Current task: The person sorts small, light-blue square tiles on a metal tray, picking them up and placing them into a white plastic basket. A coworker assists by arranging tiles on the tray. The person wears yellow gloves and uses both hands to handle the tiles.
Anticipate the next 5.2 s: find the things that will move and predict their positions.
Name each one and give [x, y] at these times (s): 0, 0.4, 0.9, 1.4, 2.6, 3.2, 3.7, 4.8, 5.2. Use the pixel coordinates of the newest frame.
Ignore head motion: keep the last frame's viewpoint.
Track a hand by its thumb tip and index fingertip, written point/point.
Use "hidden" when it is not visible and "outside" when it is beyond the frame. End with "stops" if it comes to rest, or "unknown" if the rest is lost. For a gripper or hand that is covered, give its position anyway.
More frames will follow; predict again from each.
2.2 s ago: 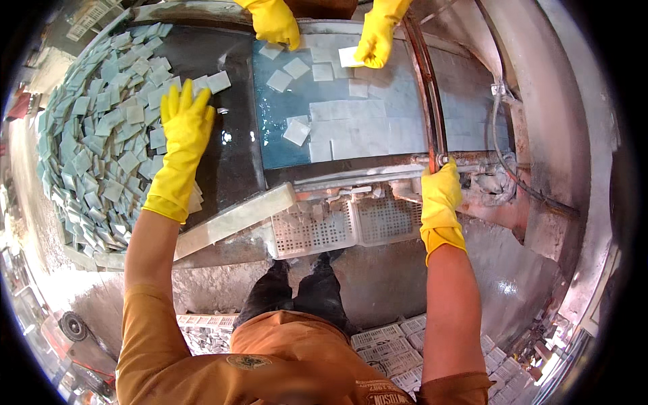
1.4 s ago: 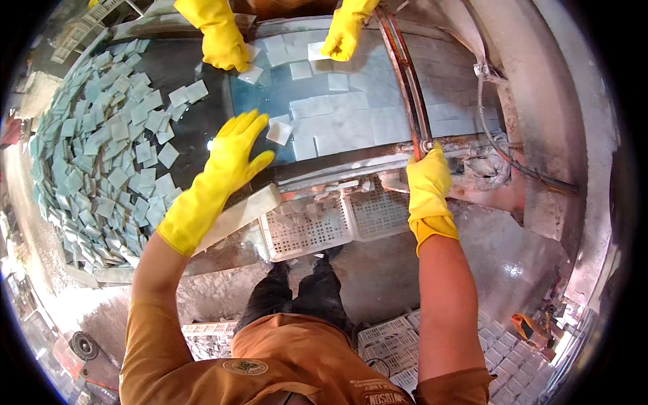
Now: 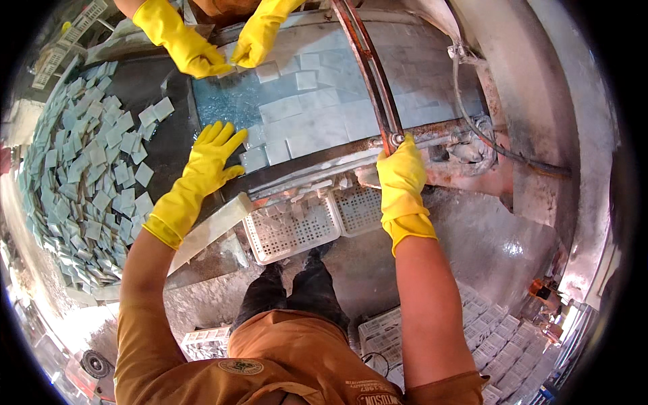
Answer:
light-blue square tile: [144, 204] [144, 204] [147, 198] [222, 140] [246, 126] [246, 126] hidden hidden hidden
light-blue square tile: hidden [154, 216] [154, 216] [148, 198] [220, 172] [233, 156] [254, 152] stops
light-blue square tile: hidden hidden hidden hidden hidden [219, 177] [228, 173] [227, 162] [227, 158]
left hand: [233, 170]/[244, 132] [252, 165]/[265, 132] [154, 211]/[128, 191] [207, 166]/[190, 139] [234, 174]/[229, 139] [221, 165]/[217, 132] [211, 150]/[206, 122] [231, 169]/[222, 135] [229, 164]/[223, 132]
right hand: [384, 153]/[406, 139] [391, 146]/[406, 134] [396, 150]/[410, 137] [397, 145]/[411, 138] [389, 148]/[408, 136] stops

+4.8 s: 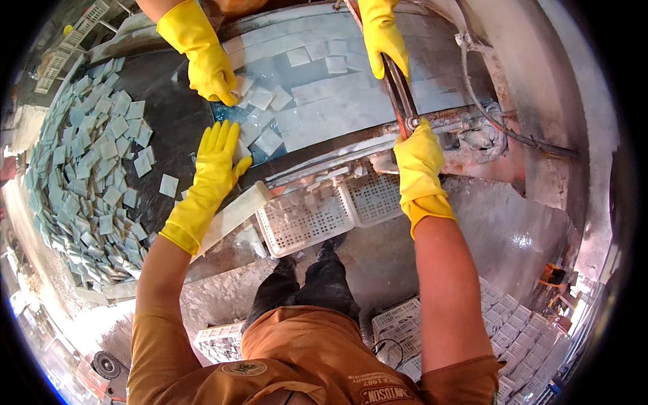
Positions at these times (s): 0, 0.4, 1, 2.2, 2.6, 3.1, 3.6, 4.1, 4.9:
light-blue square tile: [241, 153] [241, 149] [261, 145] hidden hidden hidden hidden hidden hidden
left hand: [245, 161]/[236, 125] [243, 155]/[237, 123] [235, 122]/[238, 104] [281, 152]/[284, 118] [279, 167]/[274, 145] [221, 151]/[235, 131] [247, 151]/[249, 129] [261, 157]/[254, 142] [296, 156]/[285, 117]

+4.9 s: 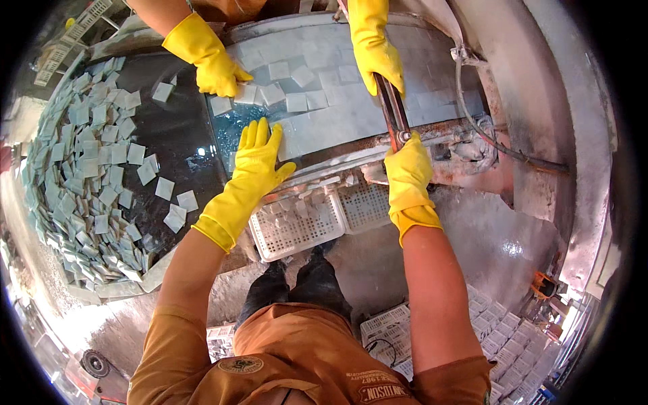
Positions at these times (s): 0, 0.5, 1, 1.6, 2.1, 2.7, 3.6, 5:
light-blue square tile: [187, 201] [187, 201] [187, 201] [187, 201] [242, 164] [246, 163] [261, 155] hidden
light-blue square tile: [164, 188] [164, 188] [164, 188] [197, 162] [180, 149] stops
light-blue square tile: hidden hidden [135, 152] [194, 138] [187, 122] stops
left hand: [289, 163]/[280, 125] [233, 170]/[234, 143] [245, 168]/[239, 143] [189, 141]/[173, 122] [250, 141]/[240, 125] [237, 178]/[235, 148] [232, 152]/[232, 130] [273, 92]/[271, 68]

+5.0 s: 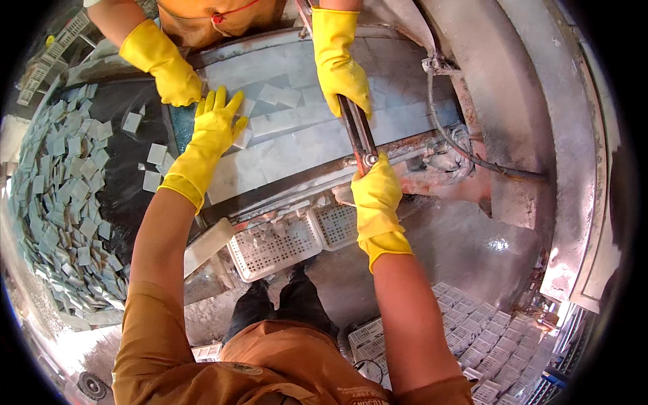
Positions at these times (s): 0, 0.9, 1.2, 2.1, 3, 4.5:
left hand: [241, 115]/[238, 90] [269, 145]/[246, 114] [264, 170]/[256, 135] [277, 160]/[248, 130] [301, 108]/[292, 78] [85, 262]/[66, 274]
right hand: [360, 170]/[381, 155] [359, 171]/[380, 154] [362, 172]/[384, 154] [365, 167]/[383, 151] [354, 172]/[379, 154] [360, 157]/[378, 148]

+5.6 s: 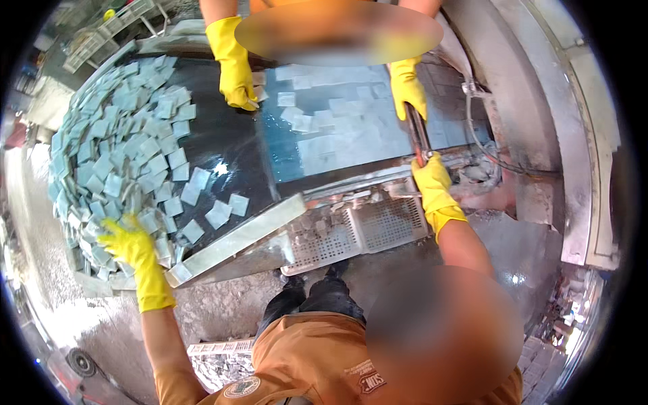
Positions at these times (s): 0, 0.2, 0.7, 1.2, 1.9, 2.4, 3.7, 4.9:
left hand: [130, 217]/[104, 219] [175, 194]/[142, 185] [200, 182]/[183, 157] [165, 223]/[134, 209] [221, 178]/[204, 151] [276, 143]/[271, 117] [323, 130]/[321, 129] [326, 134]/[327, 129]

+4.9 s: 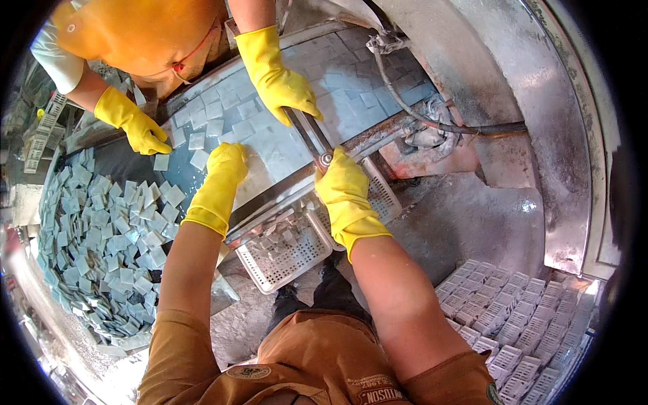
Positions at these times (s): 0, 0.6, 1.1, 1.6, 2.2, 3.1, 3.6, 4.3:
light-blue square tile: hidden hidden hidden [217, 213] [224, 196] [236, 198] stops
left hand: [238, 163]/[239, 156] [221, 206]/[212, 180] [213, 201]/[196, 174] [215, 200]/[194, 174] [224, 206]/[198, 183] [234, 203]/[225, 180] [249, 204]/[216, 182] [210, 217]/[211, 208]
right hand: [321, 163]/[335, 158] [322, 167]/[337, 158] [324, 165]/[341, 154] [330, 163]/[345, 149] stops

